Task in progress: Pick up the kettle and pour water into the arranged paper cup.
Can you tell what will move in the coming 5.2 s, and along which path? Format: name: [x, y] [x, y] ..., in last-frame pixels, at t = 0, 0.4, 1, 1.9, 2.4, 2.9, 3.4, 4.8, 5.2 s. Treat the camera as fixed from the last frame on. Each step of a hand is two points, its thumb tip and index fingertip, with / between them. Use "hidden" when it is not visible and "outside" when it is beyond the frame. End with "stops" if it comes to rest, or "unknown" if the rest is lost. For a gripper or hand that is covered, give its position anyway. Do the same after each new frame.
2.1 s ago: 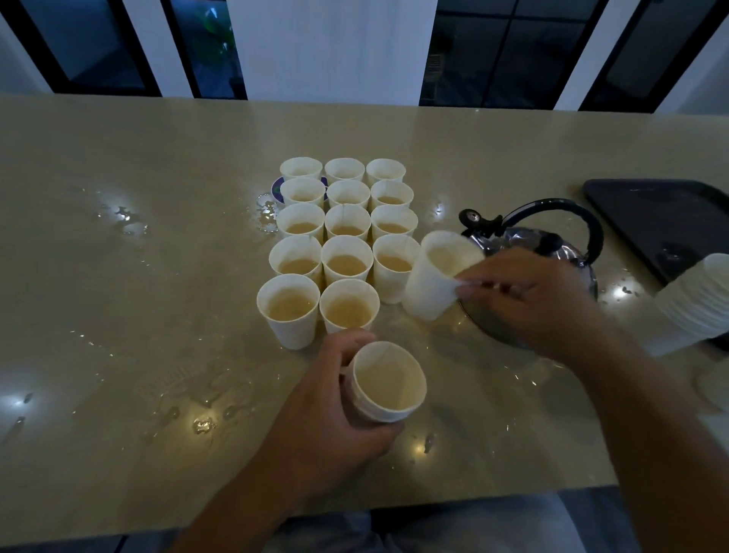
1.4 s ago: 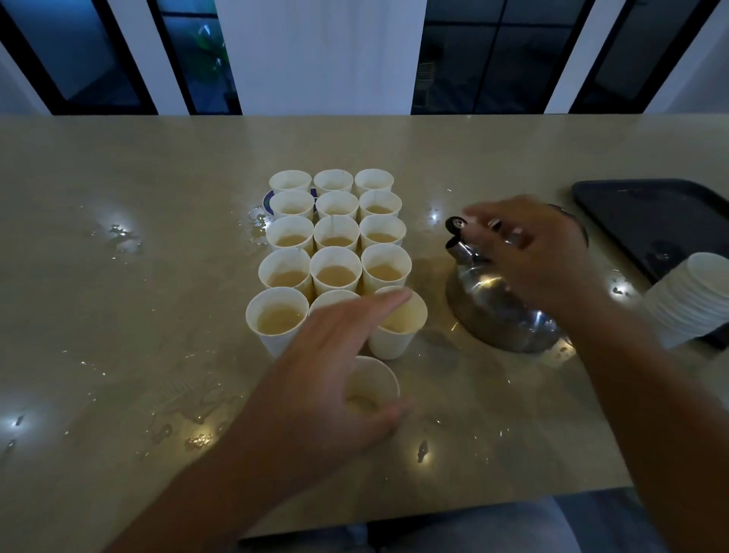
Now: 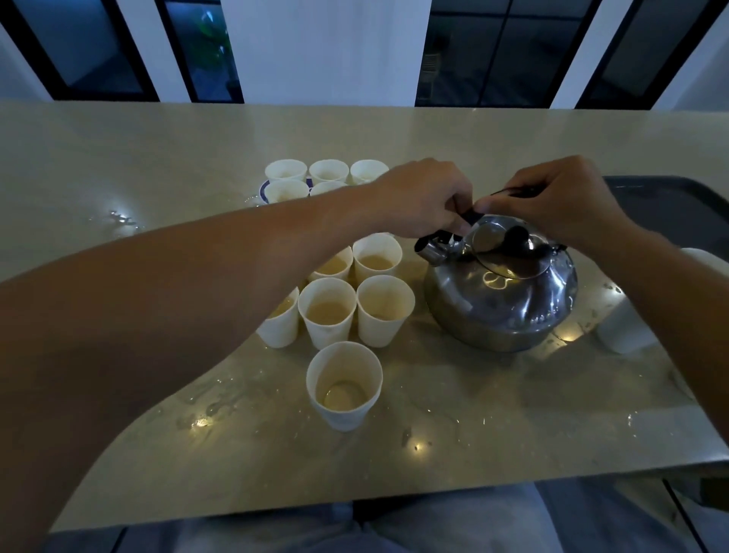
steel kettle with black handle: [500, 280] [496, 297] [508, 296] [514, 294] [506, 297] [528, 326] [518, 332] stops
short stack of white paper cups: [344, 384] [344, 384] [344, 384] [344, 384] [344, 384] [344, 384] [344, 384] [365, 216] [352, 197]
left hand: [470, 228]/[465, 217] [455, 238]/[448, 230] [453, 251]/[444, 241] [454, 254]/[445, 242] [470, 240]/[461, 231] [503, 270]/[498, 258] [487, 264]/[492, 250] [411, 192]/[386, 174] [383, 164]/[359, 132]
right hand: [480, 204]/[497, 207] [458, 218]/[472, 209] [450, 229]/[463, 220] [448, 230]/[467, 221] [473, 187]/[511, 217] [525, 223]/[555, 256] [500, 231]/[499, 222] [420, 181]/[403, 185] [477, 65]/[472, 61]

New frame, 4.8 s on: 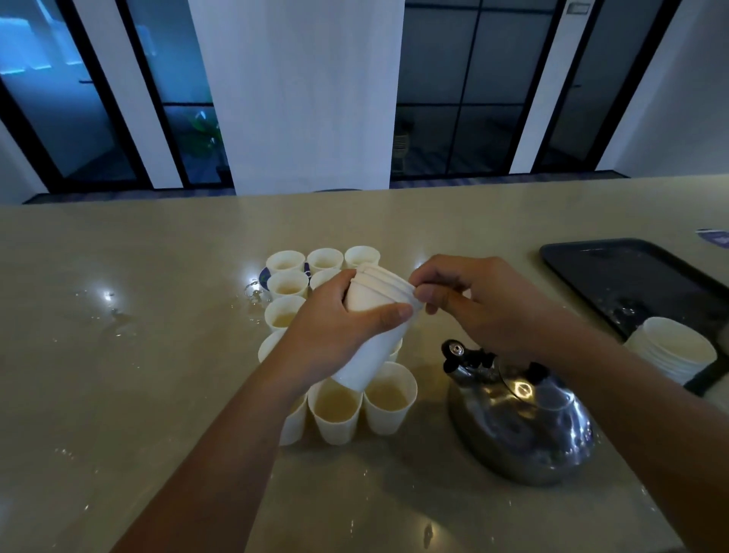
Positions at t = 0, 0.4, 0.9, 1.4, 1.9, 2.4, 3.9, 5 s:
short stack of white paper cups: [374, 325] [359, 308] [337, 302] [341, 311] [351, 314] [372, 313] [357, 305] [416, 314]
white paper cup: hidden [417, 202] [400, 267] [393, 267] [398, 257] stops
left hand: [412, 302]/[387, 281] [384, 276]/[359, 245] [361, 295]/[324, 244] [361, 304]/[333, 261] [376, 281]/[341, 249] [401, 294]/[361, 257] [381, 313]/[342, 259] [437, 319]/[436, 274]
right hand: [417, 290]/[404, 295] [451, 187]/[446, 182] [412, 267]/[408, 263] [402, 269]/[399, 263] [371, 222]/[362, 232] [398, 266]/[381, 270] [419, 302]/[412, 288] [488, 308]/[489, 325]

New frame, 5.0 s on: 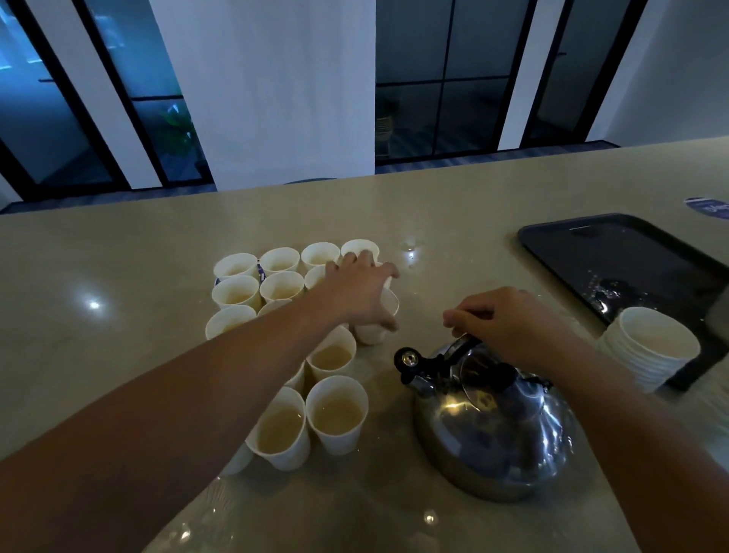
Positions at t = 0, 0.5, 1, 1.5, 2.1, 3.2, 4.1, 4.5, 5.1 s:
steel kettle with black handle: [492, 420] [493, 419] [494, 419] [485, 412] [494, 287] [443, 241] [444, 233] [448, 234] [451, 237]
left hand: [397, 322]/[396, 272] [360, 288]/[376, 274] [370, 296]/[391, 281] [394, 267]/[408, 263] [366, 176]/[375, 175] [382, 189]/[400, 174] [374, 189]/[391, 171] [377, 189]/[393, 171] [383, 188]/[396, 170]
right hand: [445, 311]/[448, 329] [446, 309]/[447, 323] [474, 338]/[472, 332] [471, 336]/[478, 330] [478, 159]/[487, 162] [392, 160]/[404, 160] [383, 163]/[396, 159] [383, 164]/[397, 161] [387, 165]/[402, 163]

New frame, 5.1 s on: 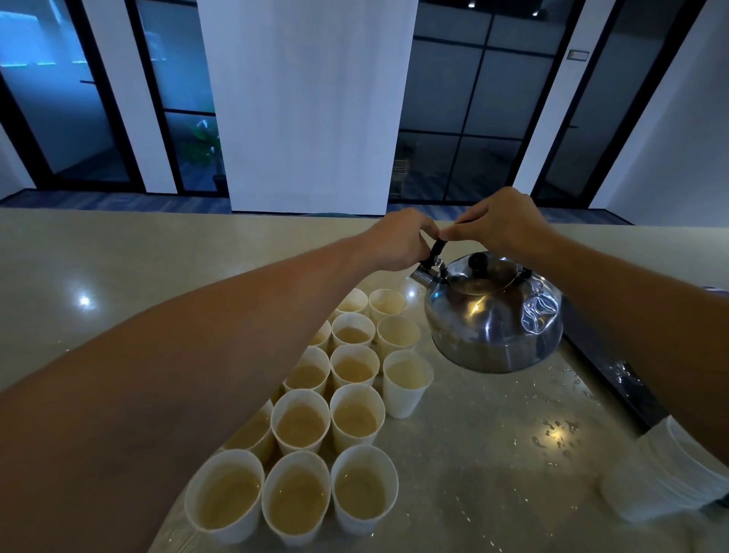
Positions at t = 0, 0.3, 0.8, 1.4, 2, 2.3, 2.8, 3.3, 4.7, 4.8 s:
steel kettle with black handle: [493, 309] [485, 310] [502, 323] [522, 337] [529, 335] [533, 336] [528, 339] [515, 338] [552, 383] [553, 384]
left hand: [429, 250]/[443, 233] [455, 249]/[447, 237] [469, 245]/[457, 242] [468, 257]/[455, 262] [471, 256]/[455, 258] [470, 259]/[456, 261] [471, 260]/[455, 262] [467, 255]/[455, 256] [479, 291]/[462, 290] [480, 291]/[463, 291]
right hand: [439, 230]/[452, 229] [448, 223]/[458, 223] [464, 228]/[474, 230] [465, 244]/[476, 241] [465, 246]/[475, 242] [464, 250]/[474, 246] [466, 251]/[478, 247] [467, 243]/[477, 244] [474, 289]/[483, 281] [476, 289]/[485, 282]

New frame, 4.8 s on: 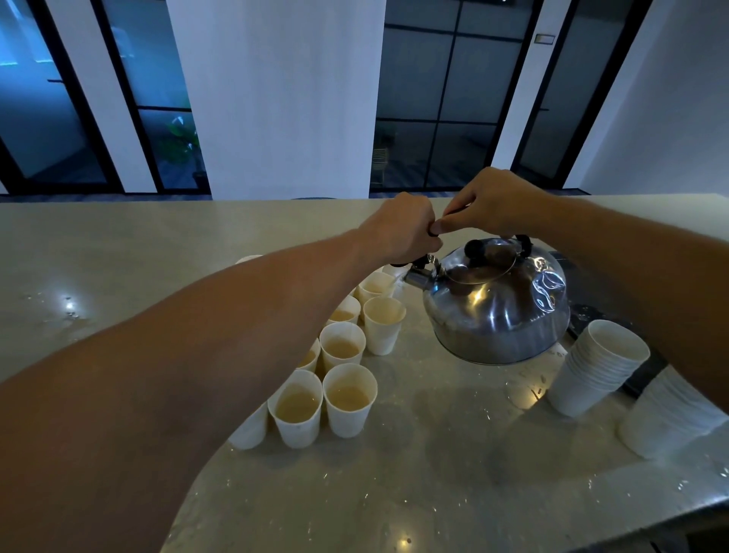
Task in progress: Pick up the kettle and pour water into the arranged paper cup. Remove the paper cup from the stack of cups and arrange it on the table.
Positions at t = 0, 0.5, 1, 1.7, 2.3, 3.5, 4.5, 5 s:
steel kettle with black handle: [496, 298] [499, 300] [490, 306] [467, 315] stops
left hand: [438, 233]/[425, 235] [442, 237]/[428, 239] [449, 242]/[438, 242] [449, 272]/[441, 268] [376, 296]/[362, 291] [349, 270]/[345, 272] [573, 388]/[562, 329] [620, 396]/[590, 349]
right hand: [431, 225]/[440, 222] [433, 230]/[443, 226] [447, 230]/[455, 233] [451, 256]/[459, 266] [413, 327]/[408, 318] [387, 312]/[382, 299] [583, 338]/[637, 326] [590, 370]/[597, 342]

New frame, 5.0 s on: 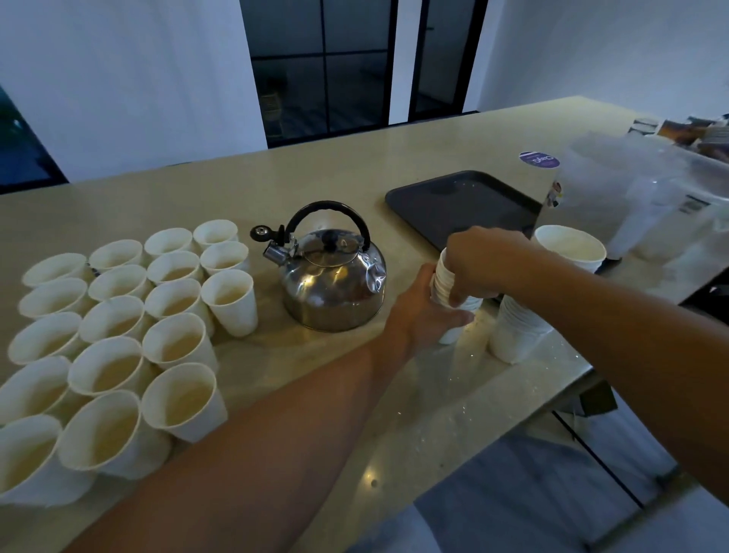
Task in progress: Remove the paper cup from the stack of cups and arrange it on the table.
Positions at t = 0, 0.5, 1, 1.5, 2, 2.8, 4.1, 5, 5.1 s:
stack of white paper cups: [458, 285] [459, 247] [314, 278] [254, 370] [216, 361] [78, 318] [89, 336] [215, 292] [285, 296]
white paper cup: hidden hidden hidden hidden [247, 256] [226, 337] [144, 346] stops
white paper cup: hidden hidden hidden hidden hidden hidden [198, 282] [205, 404] [205, 404]
left hand: [475, 316]/[448, 275] [469, 313]/[414, 243] [354, 311]/[283, 227] [297, 354]/[243, 322] [262, 353]/[194, 301] [126, 313]/[46, 251] [143, 324]/[88, 266] [257, 288]/[208, 229] [323, 298]/[277, 237]
right hand: [444, 298]/[450, 267] [445, 246]/[451, 207] [305, 302]/[319, 281] [259, 315]/[240, 324] [282, 237]/[281, 219] [244, 353]/[231, 337] [268, 289]/[263, 276] [308, 244]/[305, 224] [340, 192]/[334, 185]

